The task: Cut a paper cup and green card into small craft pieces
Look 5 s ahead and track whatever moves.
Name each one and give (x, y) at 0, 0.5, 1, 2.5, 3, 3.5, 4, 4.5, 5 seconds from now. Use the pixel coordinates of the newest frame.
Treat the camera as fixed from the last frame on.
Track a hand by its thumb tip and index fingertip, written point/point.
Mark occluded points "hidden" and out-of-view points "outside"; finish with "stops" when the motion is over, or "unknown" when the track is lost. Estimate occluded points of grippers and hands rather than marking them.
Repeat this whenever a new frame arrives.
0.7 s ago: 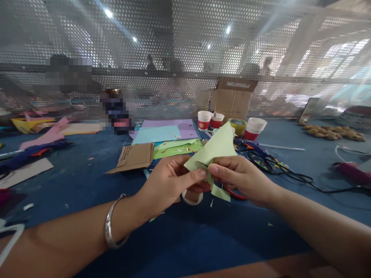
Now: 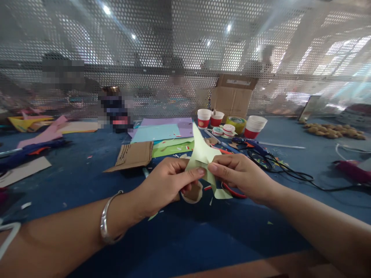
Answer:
light green card sheet: (204, 157) (203, 159) (205, 160) (201, 172) stops
small dark thread snips: (207, 164) (207, 166) (205, 168) (211, 154) (214, 148) (212, 161) (211, 164) (207, 178) (209, 175)
light green card strip: hidden hidden hidden (201, 169) (193, 172) (200, 160) (191, 167) (192, 173) (193, 179)
left hand: (209, 169)/(198, 185) (209, 167)/(198, 187) (208, 170)/(200, 189) (198, 156)/(198, 155) (189, 168)/(192, 162) (192, 180)/(204, 178) (199, 155)/(193, 145) (197, 157)/(200, 155) (201, 163)/(203, 169)
right hand: (206, 166)/(222, 181) (207, 168)/(221, 180) (205, 167)/(218, 182) (213, 154)/(217, 170) (210, 154)/(217, 167) (204, 172)/(213, 177) (203, 174)/(214, 180) (208, 183)/(207, 183) (204, 179)/(203, 179)

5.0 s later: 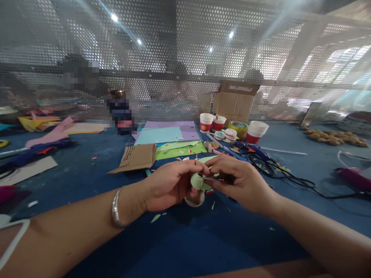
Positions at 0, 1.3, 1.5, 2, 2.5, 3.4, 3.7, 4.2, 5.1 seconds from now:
small dark thread snips: (213, 178) (216, 166) (216, 165) (215, 167) (214, 167) (212, 162) (215, 163) (218, 164) (216, 166)
light green card strip: (197, 181) (200, 170) (197, 169) (199, 171) (198, 170) (190, 166) (191, 165) (191, 164) (197, 177)
left hand: (205, 166)/(207, 172) (207, 168)/(205, 171) (204, 163)/(202, 170) (199, 156)/(195, 164) (192, 148)/(192, 157) (198, 162)/(195, 161) (197, 158)/(191, 159) (197, 159)/(192, 161) (202, 169)/(199, 174)
right hand: (208, 182)/(207, 182) (210, 176)/(212, 173) (210, 178)/(212, 171) (208, 179)/(209, 171) (207, 179)/(210, 177) (213, 159)/(213, 172) (216, 156)/(213, 171) (217, 154)/(215, 170) (214, 157)/(215, 174)

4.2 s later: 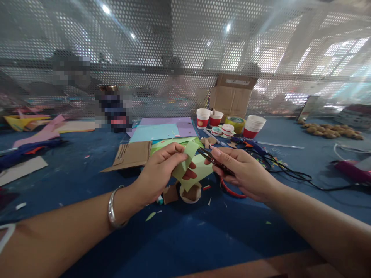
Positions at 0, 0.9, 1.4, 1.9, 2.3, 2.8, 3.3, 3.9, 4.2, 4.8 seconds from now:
small dark thread snips: (213, 160) (210, 162) (215, 148) (213, 155) (214, 152) (215, 152) (218, 155) (218, 151) (214, 157) (214, 161)
light green card strip: (185, 161) (191, 173) (197, 171) (197, 172) (193, 168) (191, 157) (192, 169) (189, 156) (188, 156) (202, 185)
left hand: (190, 155)/(186, 157) (196, 165)/(193, 170) (195, 172)/(194, 177) (202, 171)/(195, 174) (202, 169)/(196, 174) (195, 158)/(190, 164) (197, 170)/(196, 173) (195, 155)/(190, 163) (194, 154)/(189, 162) (209, 184)/(206, 188)
right hand: (210, 149)/(209, 166) (207, 152)/(210, 170) (209, 156)/(214, 164) (203, 169)/(209, 171) (204, 166)/(209, 166) (212, 154)/(213, 166) (206, 167)/(211, 168) (207, 162)/(212, 164) (203, 167)/(208, 172) (201, 171)/(204, 172)

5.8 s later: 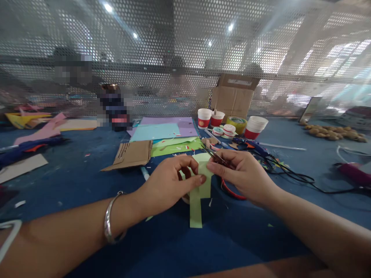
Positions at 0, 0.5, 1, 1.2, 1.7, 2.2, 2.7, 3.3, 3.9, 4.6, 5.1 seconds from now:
small dark thread snips: (215, 157) (209, 156) (208, 157) (207, 158) (206, 160) (207, 160) stops
light green card strip: (205, 179) (200, 170) (199, 170) (200, 172) (203, 175) (198, 176) (192, 174) (191, 177) (190, 169) (187, 160) (188, 163)
left hand: (209, 176)/(197, 177) (204, 163)/(192, 170) (203, 163)/(194, 169) (205, 166)/(193, 171) (207, 170)/(195, 174) (208, 168)/(192, 171) (202, 167)/(191, 170) (203, 169)/(191, 171) (202, 165)/(192, 166) (197, 159)/(190, 163) (200, 163)/(192, 167)
right hand: (205, 164)/(212, 172) (209, 157)/(212, 174) (208, 161)/(210, 171) (206, 162)/(210, 173) (206, 165)/(212, 177) (207, 163)/(216, 178) (209, 162)/(219, 178) (209, 164)/(219, 179) (210, 162)/(221, 178) (210, 160)/(215, 174) (209, 163)/(217, 175)

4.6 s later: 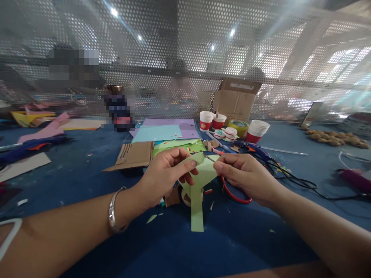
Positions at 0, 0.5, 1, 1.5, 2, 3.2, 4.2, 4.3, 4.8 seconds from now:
small dark thread snips: (213, 161) (212, 161) (213, 160) (211, 162) (222, 163) (208, 164) (209, 163) (209, 163) (207, 165)
light green card strip: (190, 162) (191, 165) (192, 164) (195, 173) (195, 158) (192, 157) (192, 161) (192, 162) (193, 165)
left hand: (200, 161)/(193, 166) (203, 166)/(195, 169) (204, 165)/(195, 170) (205, 176)/(203, 180) (203, 162)/(200, 167) (202, 163)/(205, 161) (203, 163)/(208, 164) (204, 164)/(207, 165) (206, 168)/(209, 166)
right hand: (213, 163)/(218, 177) (212, 165)/(220, 178) (214, 163)/(219, 175) (208, 172)/(214, 174) (209, 168)/(216, 172) (207, 169)/(216, 181) (208, 167)/(219, 182) (208, 168)/(218, 182) (207, 169)/(216, 183)

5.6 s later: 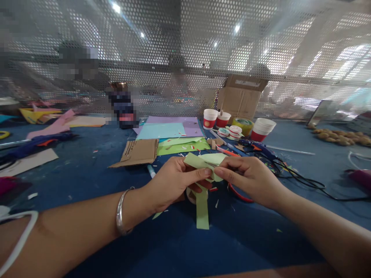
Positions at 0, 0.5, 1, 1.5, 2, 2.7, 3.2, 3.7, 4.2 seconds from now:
light green card strip: (203, 166) (207, 167) (208, 168) (210, 171) (212, 173) (215, 174) (216, 176) (220, 184) (214, 176)
left hand: (216, 170)/(214, 175) (213, 166)/(213, 170) (212, 166)/(214, 171) (213, 166)/(214, 174) (217, 170)/(216, 181) (218, 170)/(216, 182) (219, 173)/(218, 186) (223, 178)/(216, 189) (218, 175)/(211, 178)

